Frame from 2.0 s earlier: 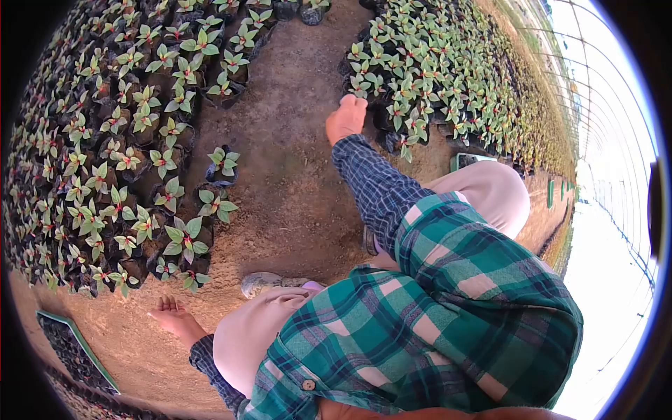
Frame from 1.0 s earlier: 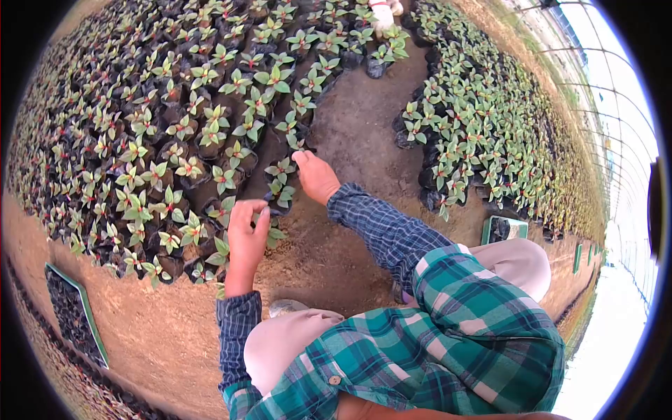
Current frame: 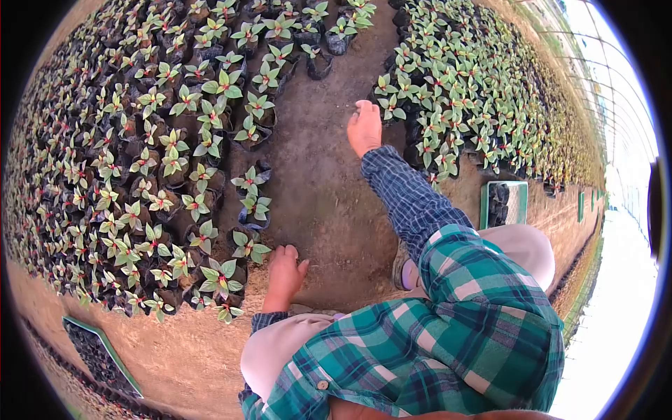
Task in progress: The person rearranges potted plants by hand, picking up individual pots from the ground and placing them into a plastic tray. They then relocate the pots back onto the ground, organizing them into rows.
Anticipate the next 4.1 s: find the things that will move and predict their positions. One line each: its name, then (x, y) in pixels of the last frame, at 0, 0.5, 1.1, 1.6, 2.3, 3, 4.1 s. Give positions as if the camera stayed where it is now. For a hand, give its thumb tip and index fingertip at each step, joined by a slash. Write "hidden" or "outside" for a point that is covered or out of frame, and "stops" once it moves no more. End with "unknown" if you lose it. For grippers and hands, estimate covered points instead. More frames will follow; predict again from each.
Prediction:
pair of seedlings in black bag pots: (390, 99) (373, 92) (306, 98) (306, 98) (306, 98) (306, 98) hidden
pair of seedlings in black bag pots: hidden hidden (407, 91) (385, 78) (294, 163) stops
left hand: (305, 264)/(295, 255) (305, 261)/(293, 255) (306, 262)/(295, 255) (305, 262)/(293, 254) (304, 257)/(291, 252) (301, 252)/(290, 251) (344, 316)/(341, 317)
right hand: (355, 116)/(358, 103) (364, 108)/(369, 103) (371, 89)/(381, 77) (382, 93)/(385, 91) (331, 138)/(307, 133) (462, 120)/(455, 109) (399, 76)/(399, 69)

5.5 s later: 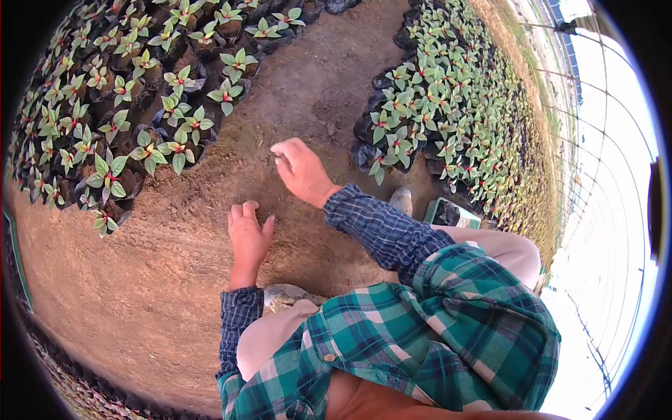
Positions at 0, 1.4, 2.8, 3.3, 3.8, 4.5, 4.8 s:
seedling in black bag pot: (370, 157) (203, 184) (147, 227) stops
seedling in shiny black bag pot: hidden (371, 149) (373, 109) (182, 230) (187, 252) stops
broad-leaved seedling in black bag pot: hidden hidden hidden hidden (386, 175) (398, 159) (390, 152)
left hand: (270, 218)/(256, 204) (292, 251)/(282, 239) (285, 257)/(276, 248) (292, 255)/(282, 242) (269, 249)/(264, 244) (201, 247)/(188, 242) (203, 246)/(193, 243)
right hand: (281, 163)/(276, 150) (232, 179)/(230, 171) (370, 116)/(376, 113) (206, 244)/(205, 243) (263, 201)/(257, 194) (381, 179)/(387, 161) (383, 162)/(390, 149)

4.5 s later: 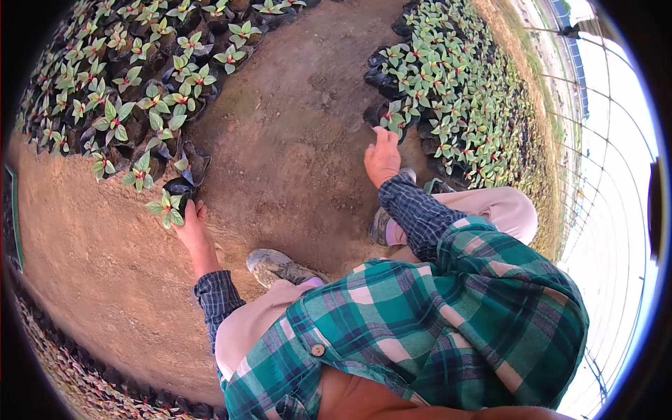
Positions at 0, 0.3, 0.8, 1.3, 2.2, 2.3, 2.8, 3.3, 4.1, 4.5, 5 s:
broad-leaved seedling in black bag pot: (385, 117) (381, 118) (220, 111) (210, 129) stops
seedling in black bag pot: hidden hidden (382, 74) (385, 69) (266, 58) stops
small seedlings in black bag pots: hidden hidden hidden hidden (393, 57) (393, 57) (378, 49) (300, 36) stops
pair of seedlings in black bag pots: hidden hidden hidden hidden hidden hidden hidden (413, 50) (377, 19) (340, 12) (340, 12)
left hand: (190, 201)/(179, 197) (192, 199)/(183, 197) (214, 206)/(207, 205) (212, 215)/(209, 213) (201, 218)/(196, 217) (206, 218)/(200, 217) (209, 216)/(202, 215) (210, 216)/(202, 215) (211, 216)/(203, 218) stops
right hand: (372, 146)/(378, 128) (377, 134)/(383, 122) (245, 127)/(241, 122) (380, 86)/(395, 72) (283, 81)/(280, 72) (331, 66)/(335, 52) (371, 60)/(378, 56) (334, 45)/(338, 35) (382, 27)/(381, 25) (369, 19)/(374, 12) (400, 30)/(401, 29)

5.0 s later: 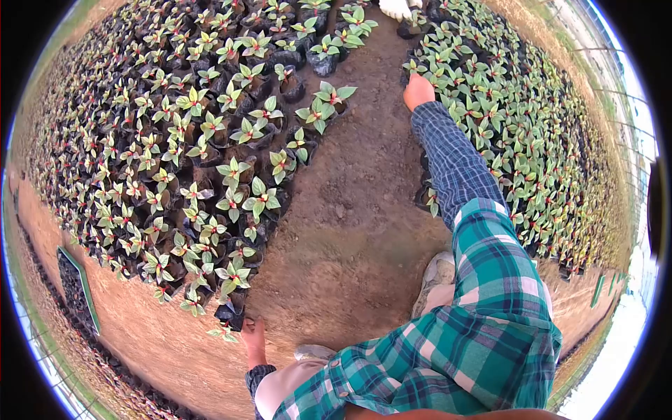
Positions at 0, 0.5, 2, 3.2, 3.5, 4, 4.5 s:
pair of small seedlings in black bag pots: (413, 71) (364, 68) hidden hidden hidden hidden hidden
seedlings in crumpled black bag pots: hidden (428, 198) (349, 188) (257, 324) stops
pair of seedlings in black bag pots: hidden hidden hidden (433, 192) (424, 190) (277, 273) (273, 282)
pair of leafy seedlings in black bag pots: hidden hidden hidden hidden hidden (421, 185) (437, 164)
left hand: (260, 318)/(253, 323) (259, 317)/(251, 323) (257, 324)/(250, 319) (180, 329)/(189, 318) (185, 333)/(193, 324) (190, 333)/(195, 326) (203, 339)/(207, 335)
right hand: (410, 83)/(411, 82) (386, 73)/(385, 65) (361, 203)/(365, 198) (442, 207)/(452, 195) (434, 188)/(441, 185) (287, 280)/(292, 276) (446, 169)/(453, 158)

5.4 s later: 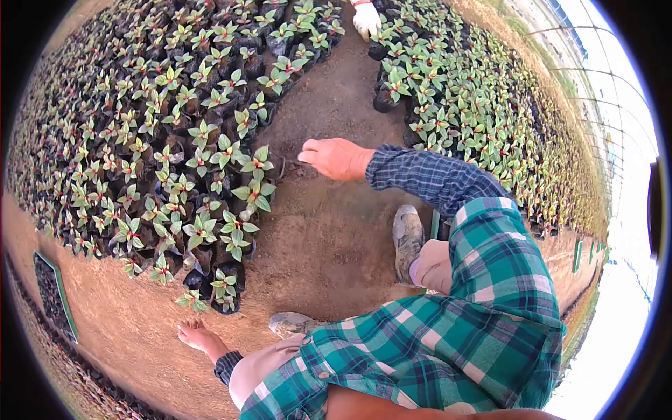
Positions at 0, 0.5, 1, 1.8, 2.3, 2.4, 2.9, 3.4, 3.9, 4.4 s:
pair of leafy seedlings in black bag pots: (391, 90) (393, 88) (391, 90) (291, 122) stops
pair of seedlings in black bag pots: hidden hidden hidden (396, 63) (392, 70) (390, 68) (316, 81) (309, 90) stops
leafy seedlings in black bag pots: hidden hidden hidden hidden (404, 44) (404, 44) (404, 44) (392, 57) (335, 62) (328, 70)
left hand: (177, 323)/(178, 322) (152, 349)/(151, 348) (150, 388)/(143, 378) (203, 385)/(196, 378) (206, 376)/(195, 369) (211, 375)/(199, 368) (213, 375)/(203, 370) (217, 377)/(205, 373) (216, 369)/(205, 361) (229, 386)/(225, 385)
right hand: (316, 167)/(306, 160) (394, 97)/(399, 89) (394, 92)/(397, 85) (322, 106)/(324, 102) (389, 84)/(391, 77) (386, 82)/(389, 78) (344, 85)/(338, 78) (392, 69)/(396, 65) (364, 64)/(362, 58) (400, 48)/(405, 47)

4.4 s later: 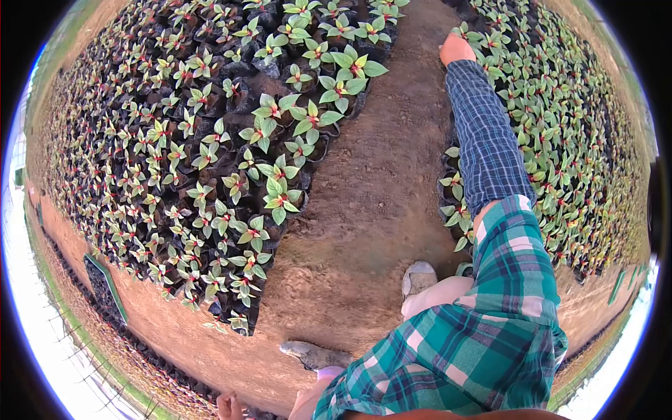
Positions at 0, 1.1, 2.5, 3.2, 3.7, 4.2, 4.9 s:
leafy seedlings in black bag pots: (461, 37) (271, 255) (282, 191) stops
pair of small seedlings in black bag pots: hidden hidden (463, 245) (452, 225) (287, 273) stops
pair of seedlings in black bag pots: hidden hidden hidden hidden (448, 251) (456, 213) (309, 241)
left hand: (233, 398)/(231, 396) (216, 371)/(216, 366) (249, 329)/(253, 329) (261, 322)/(251, 321) (263, 317)/(254, 317) (260, 321)/(253, 320) (259, 321)/(253, 320)
right hand: (444, 43)/(451, 40) (297, 277)/(292, 276) (455, 265)/(463, 251) (446, 243)/(452, 243) (301, 304)/(297, 302) (439, 220)/(461, 205) (328, 255)/(323, 252)

